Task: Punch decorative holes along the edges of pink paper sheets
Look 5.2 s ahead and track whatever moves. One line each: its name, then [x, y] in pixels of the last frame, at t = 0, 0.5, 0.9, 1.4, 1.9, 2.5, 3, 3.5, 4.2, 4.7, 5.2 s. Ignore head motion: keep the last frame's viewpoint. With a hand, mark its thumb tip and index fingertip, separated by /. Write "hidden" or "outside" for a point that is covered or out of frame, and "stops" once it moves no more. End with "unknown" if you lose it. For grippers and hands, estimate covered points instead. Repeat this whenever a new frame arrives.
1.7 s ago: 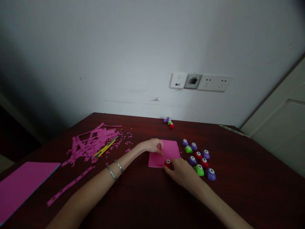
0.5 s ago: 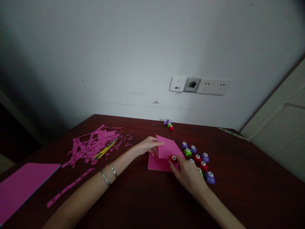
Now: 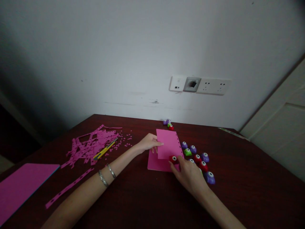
pink paper sheet with punched edges: [168, 144] [169, 144] [170, 144] [169, 140] [167, 140] [166, 153] stops
red craft punch: [173, 160] [173, 160] [175, 160] [173, 162] [203, 149] [216, 162] [214, 166] stops
red craft punch: [171, 128] [171, 128] [171, 128] [171, 128] [171, 128] [171, 128] [171, 128] [171, 128] [172, 127] [169, 127] [175, 143]
left hand: [165, 145]/[163, 147] [165, 144]/[164, 146] [165, 144]/[165, 144] [163, 141]/[163, 140] [161, 142]/[160, 142] [159, 153]/[159, 153] [155, 155]/[153, 144] [161, 133]/[161, 135] [174, 130]/[168, 126] [170, 129]/[167, 129] [175, 148]/[173, 142]
right hand: [173, 162]/[177, 164] [172, 163]/[176, 164] [173, 162]/[177, 164] [172, 163]/[175, 165] [198, 151]/[204, 156] [212, 162]/[217, 168] [209, 165]/[216, 170] [213, 152]/[214, 160] [202, 156]/[206, 164] [198, 154]/[199, 160] [180, 148]/[180, 146]

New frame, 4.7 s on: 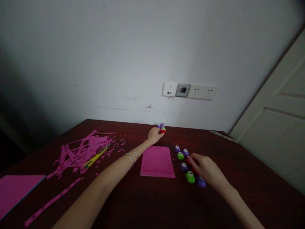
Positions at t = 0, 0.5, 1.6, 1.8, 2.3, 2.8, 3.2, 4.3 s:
red craft punch: [162, 132] [167, 148] [169, 151] [171, 155] [165, 165] stops
left hand: [164, 134]/[161, 133] [167, 152]/[166, 147] [161, 152]/[161, 146] [150, 148]/[150, 146] [148, 154]/[147, 146] [148, 153]/[147, 145] [149, 150]/[147, 146] [149, 146]/[154, 143]
right hand: [189, 158]/[190, 164] [171, 153]/[172, 150] [168, 152]/[170, 155] [170, 156]/[173, 160] [166, 167]/[166, 170] [165, 168]/[166, 171] stops

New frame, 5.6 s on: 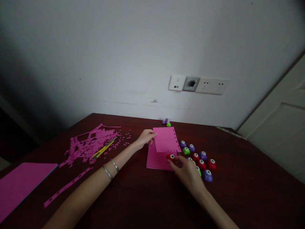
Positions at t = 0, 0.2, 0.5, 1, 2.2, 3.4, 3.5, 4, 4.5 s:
red craft punch: [171, 158] [172, 157] [172, 156] [172, 156] [175, 155] [179, 153] [179, 153] [176, 155] [173, 157]
right hand: [170, 160]/[171, 163] [170, 159]/[171, 163] [170, 159]/[172, 163] [171, 159]/[172, 163] [173, 156]/[174, 159] [177, 154]/[180, 160] [177, 154]/[179, 160] [174, 157]/[178, 163] [172, 159]/[177, 165]

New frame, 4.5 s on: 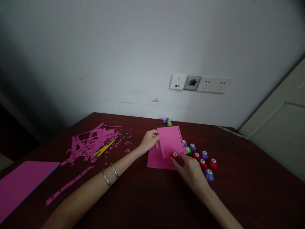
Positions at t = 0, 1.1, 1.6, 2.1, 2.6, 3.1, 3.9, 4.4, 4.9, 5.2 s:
pink paper sheet with punched edges: [171, 141] [164, 152] stops
red craft punch: [174, 156] [163, 163] [163, 163] [161, 164] stops
left hand: [162, 135]/[161, 137] [155, 146]/[154, 148] [155, 146]/[154, 148] [156, 147]/[154, 149] [157, 145]/[150, 148] [163, 155]/[154, 162] [165, 161]/[153, 161] [165, 162]/[153, 161] [161, 153]/[157, 151] [158, 155]/[155, 151]
right hand: [173, 158]/[178, 164] [162, 166]/[166, 168] [165, 168]/[167, 171] [164, 169]/[165, 170] [166, 157]/[173, 166] [158, 158]/[168, 168] [156, 159]/[166, 167] [156, 160]/[166, 167] [158, 160]/[168, 171] [159, 160]/[166, 167]

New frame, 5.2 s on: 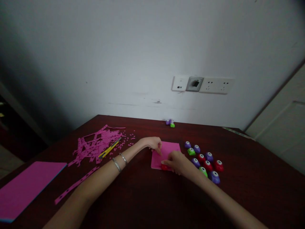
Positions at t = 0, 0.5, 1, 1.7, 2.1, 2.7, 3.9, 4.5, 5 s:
pink paper sheet with punched edges: [167, 153] [168, 153] [168, 153] [169, 151] [170, 149] [169, 147] [172, 144] [170, 139] [168, 154]
red craft punch: [164, 167] [164, 164] [164, 164] [167, 161] [170, 159] [170, 160] [170, 159] [170, 161] [205, 151]
left hand: [162, 156]/[158, 153] [161, 156]/[158, 152] [161, 156]/[158, 152] [161, 140]/[155, 144] [162, 139]/[158, 149] [163, 145]/[159, 147] [164, 142]/[163, 143] [162, 139]/[162, 139] [160, 150]/[158, 152]
right hand: [163, 161]/[170, 169] [164, 166]/[173, 171] [163, 166]/[168, 170] [166, 163]/[170, 167] [168, 161]/[173, 165] [170, 162]/[173, 165] [169, 161]/[173, 165] [168, 163]/[172, 167] [200, 154]/[209, 164]

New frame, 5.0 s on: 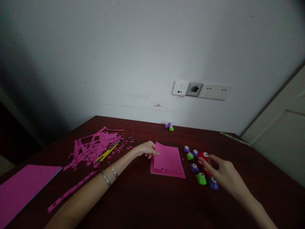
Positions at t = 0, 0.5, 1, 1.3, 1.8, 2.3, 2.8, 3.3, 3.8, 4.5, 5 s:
red craft punch: [204, 157] [222, 174] [222, 179] [222, 180] stops
purple craft punch: [167, 126] [167, 126] [167, 126] [167, 126] [167, 126] [167, 126] [167, 126] [167, 124] [167, 125] [160, 138] [160, 145]
left hand: [159, 155]/[158, 156] [157, 155]/[152, 158] [158, 155]/[152, 158] [158, 156]/[151, 157] [158, 156]/[150, 157] [158, 154]/[152, 155] [163, 127]/[161, 125] [168, 129]/[166, 126] [168, 128]/[166, 128] [159, 140]/[159, 137] [159, 147]/[159, 143]
right hand: [200, 160]/[209, 170] [218, 177]/[224, 184] [218, 182]/[227, 189] [218, 183]/[226, 189] [190, 171]/[186, 171] [174, 179]/[169, 174] [175, 178]/[168, 173] [175, 178]/[169, 172] [176, 177]/[169, 172] [175, 177]/[169, 176] [170, 151]/[169, 154]

